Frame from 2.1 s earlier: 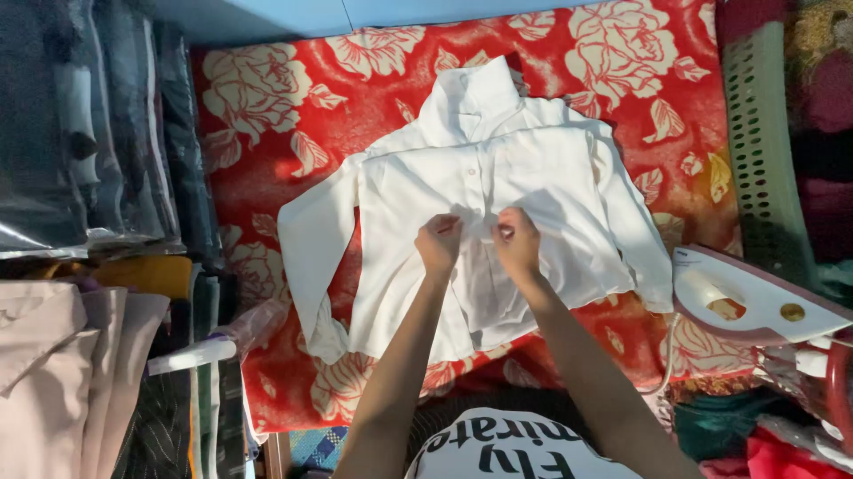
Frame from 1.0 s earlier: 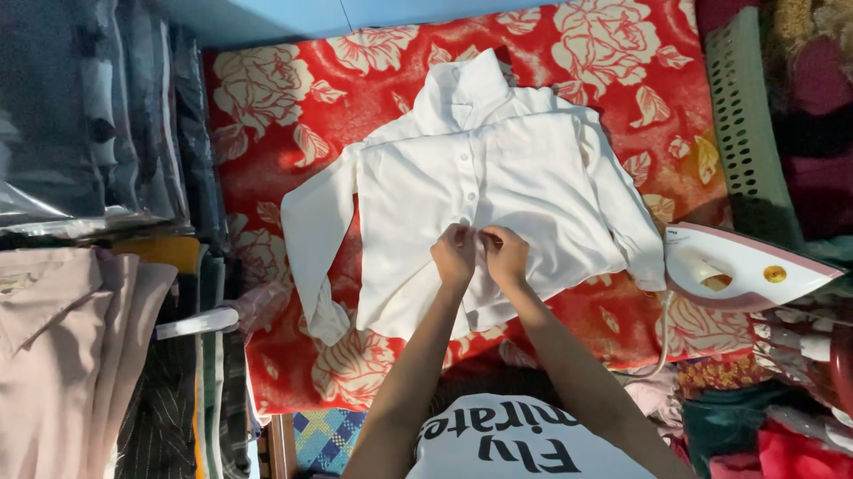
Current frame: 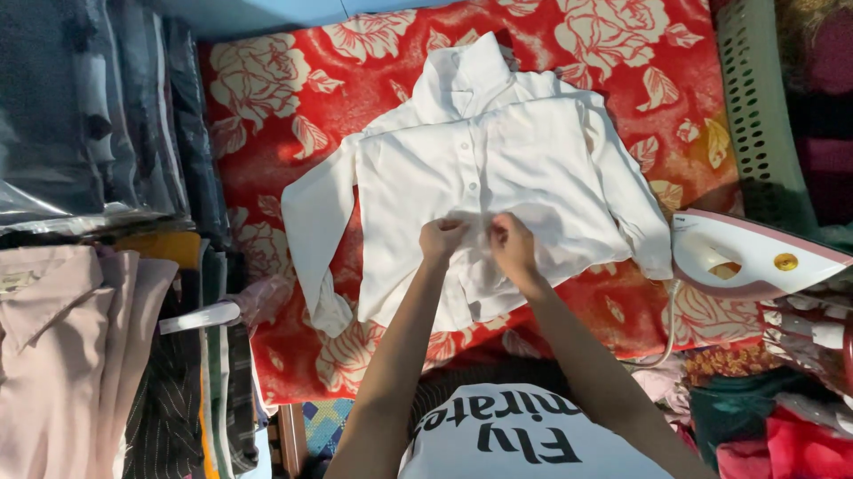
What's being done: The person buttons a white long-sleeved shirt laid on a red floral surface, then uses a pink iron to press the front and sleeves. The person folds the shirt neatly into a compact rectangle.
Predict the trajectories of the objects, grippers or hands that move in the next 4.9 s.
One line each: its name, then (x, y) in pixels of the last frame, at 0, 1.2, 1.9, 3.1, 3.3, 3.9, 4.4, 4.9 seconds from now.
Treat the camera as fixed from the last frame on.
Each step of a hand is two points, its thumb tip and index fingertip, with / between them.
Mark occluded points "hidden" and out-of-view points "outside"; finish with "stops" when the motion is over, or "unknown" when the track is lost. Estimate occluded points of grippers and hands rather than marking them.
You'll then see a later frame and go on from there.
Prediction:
left hand: (464, 227)/(458, 223) (500, 249)/(477, 233) (493, 238)/(482, 227) (461, 258)/(453, 262) (488, 255)/(477, 235) (472, 249)/(471, 248) (474, 243)/(472, 239) (485, 233)/(465, 214)
right hand: (488, 230)/(491, 223) (505, 270)/(501, 260) (514, 224)/(505, 222) (536, 247)/(536, 246) (517, 256)/(518, 241) (478, 259)/(488, 244) (484, 248)/(484, 242) (493, 240)/(499, 233)

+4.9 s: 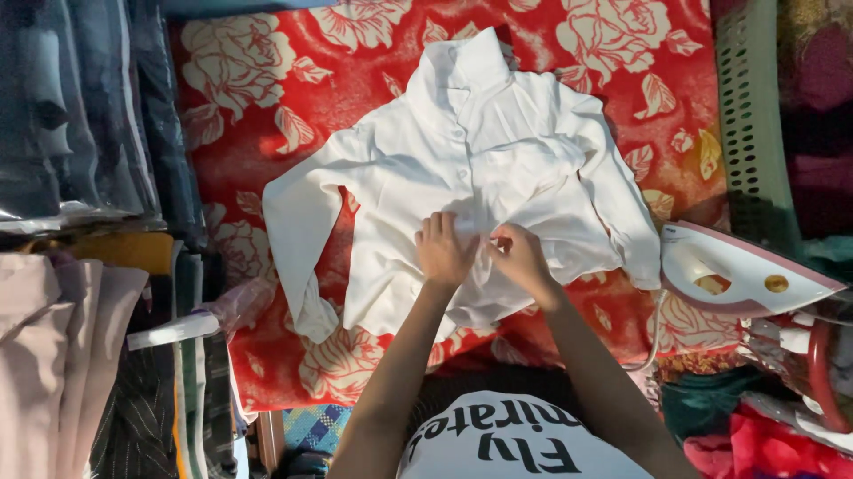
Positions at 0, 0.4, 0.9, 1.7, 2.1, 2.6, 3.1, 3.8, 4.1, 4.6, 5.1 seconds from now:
left hand: (478, 240)/(457, 219) (467, 232)/(464, 223) (463, 218)/(459, 219) (461, 223)/(461, 222) (466, 218)/(461, 222) (447, 199)/(434, 190) (466, 175)/(460, 175) (443, 168)/(441, 173) (469, 156)/(458, 138) (453, 132)/(450, 127) (460, 149)/(455, 148)
right hand: (485, 246)/(491, 240) (469, 235)/(470, 219) (472, 225)/(473, 218) (472, 222)/(471, 214) (469, 221)/(472, 213) (483, 230)/(488, 216) (474, 190)/(477, 174) (472, 186)/(473, 181) (468, 200)/(472, 195) (460, 147)/(459, 135) (463, 149)/(464, 146)

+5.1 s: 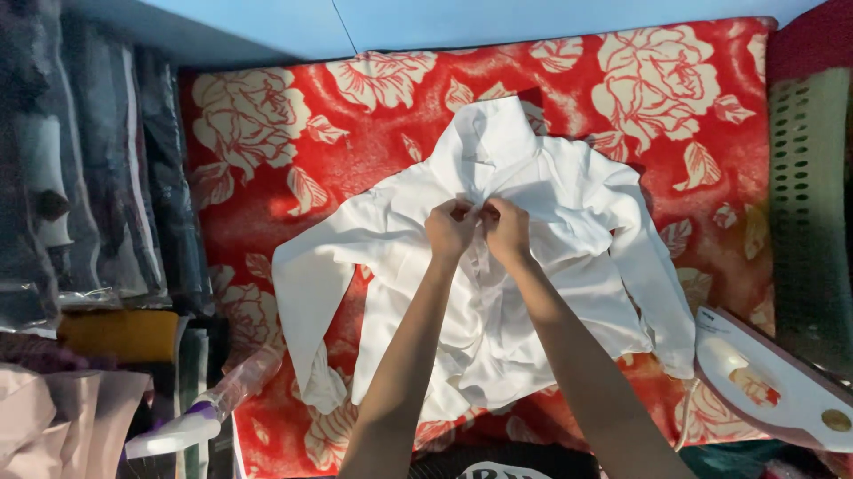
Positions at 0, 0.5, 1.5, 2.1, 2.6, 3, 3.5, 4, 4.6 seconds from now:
left hand: (477, 212)/(472, 210) (468, 211)/(468, 207) (463, 197)/(465, 199) (471, 209)/(468, 208) (494, 201)/(489, 200) (492, 201)/(486, 199) (496, 206)/(495, 203) (492, 206)/(491, 204) (387, 185)/(377, 179)
right hand: (481, 215)/(482, 212) (483, 216)/(480, 203) (485, 206)/(486, 201) (517, 178)/(519, 176) (499, 200)/(500, 200) (495, 203)/(497, 197) (492, 201)/(498, 198) (503, 203)/(503, 196) (617, 154)/(619, 125)

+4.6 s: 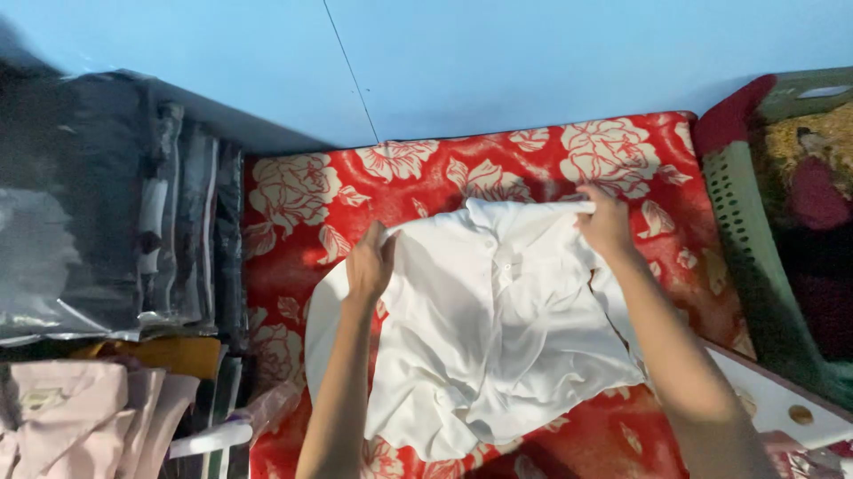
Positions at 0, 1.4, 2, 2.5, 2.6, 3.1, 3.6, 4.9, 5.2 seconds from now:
white long-sleeved shirt: (490, 314) (482, 337) (469, 319) (473, 352) (477, 350) (476, 345) (478, 346) (481, 352) (484, 352)
left hand: (394, 237)/(386, 234) (414, 341)/(372, 332) (378, 386)/(365, 380) (450, 353)/(443, 345) (466, 335)/(456, 319) (460, 312)/(457, 310) (467, 308)/(462, 312) (453, 319)/(447, 313) (470, 375)/(464, 361)
right hand: (579, 216)/(577, 195) (563, 325)/(593, 307) (599, 353)/(622, 346) (509, 321)/(504, 315) (488, 310)/(486, 307) (484, 312)/(485, 312) (472, 314)/(470, 310) (491, 324)/(492, 317) (495, 352)/(491, 345)

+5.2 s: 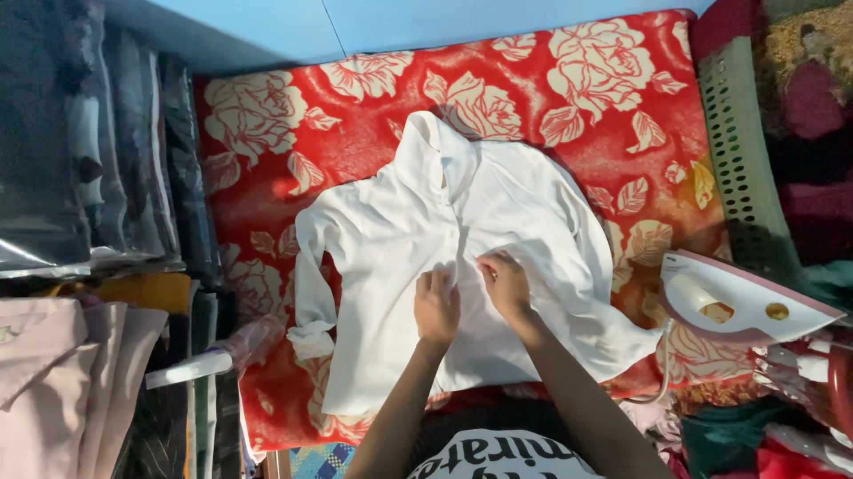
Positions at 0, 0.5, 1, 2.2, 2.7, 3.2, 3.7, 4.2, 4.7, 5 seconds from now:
white long-sleeved shirt: (469, 267) (471, 264) (471, 270) (476, 263) (468, 262) (468, 244) (472, 242) (474, 243) (476, 243) (476, 250)
left hand: (456, 291)/(449, 277) (462, 245)/(445, 250) (450, 279)/(443, 279) (478, 270)/(473, 268) (379, 251)/(369, 262) (460, 260)/(450, 238) (465, 243)/(464, 244) (465, 241)/(470, 243) (477, 244)/(468, 235) (452, 249)/(445, 243)
right hand: (480, 267)/(476, 261) (481, 263)/(482, 259) (485, 267)/(485, 264) (479, 267)/(482, 265) (540, 214)/(553, 200) (485, 236)/(482, 232) (474, 247)/(479, 245) (478, 242)/(478, 236) (479, 236)/(482, 236) (515, 257)/(515, 248)

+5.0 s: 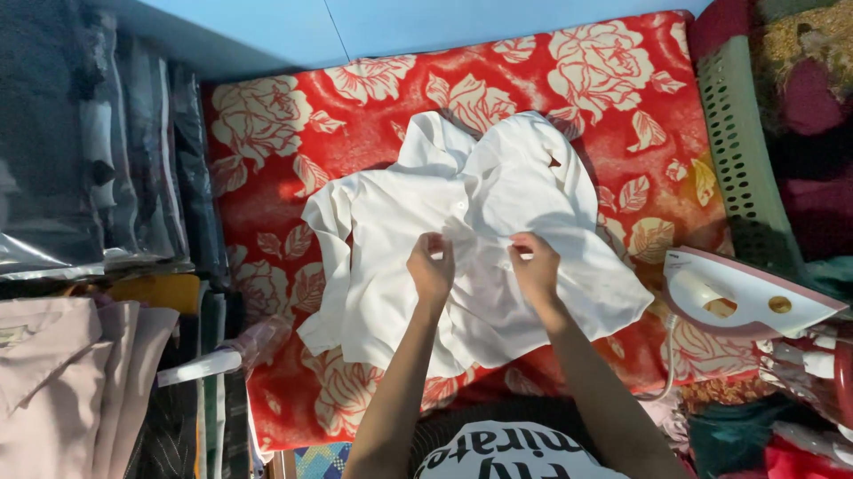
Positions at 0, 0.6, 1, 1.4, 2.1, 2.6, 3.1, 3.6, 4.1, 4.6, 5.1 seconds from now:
white long-sleeved shirt: (472, 243) (472, 245) (471, 243) (470, 244) (469, 236) stops
left hand: (448, 243)/(442, 238) (446, 275)/(439, 268) (445, 274)/(442, 273) (444, 265)/(440, 266) (484, 272)/(482, 274) (479, 265)/(475, 266) (479, 268)/(476, 260) (484, 266)/(473, 255) (472, 306)/(464, 292) (464, 308)/(458, 309) (495, 295)/(494, 294)
right hand: (510, 250)/(510, 241) (503, 265)/(504, 260) (500, 271)/(505, 271) (497, 276)/(501, 273) (487, 279)/(490, 272) (488, 270)/(489, 265) (486, 264)/(488, 258) (488, 259)/(488, 256) (524, 289)/(525, 283) (508, 287)/(512, 284) (505, 297)/(505, 293)

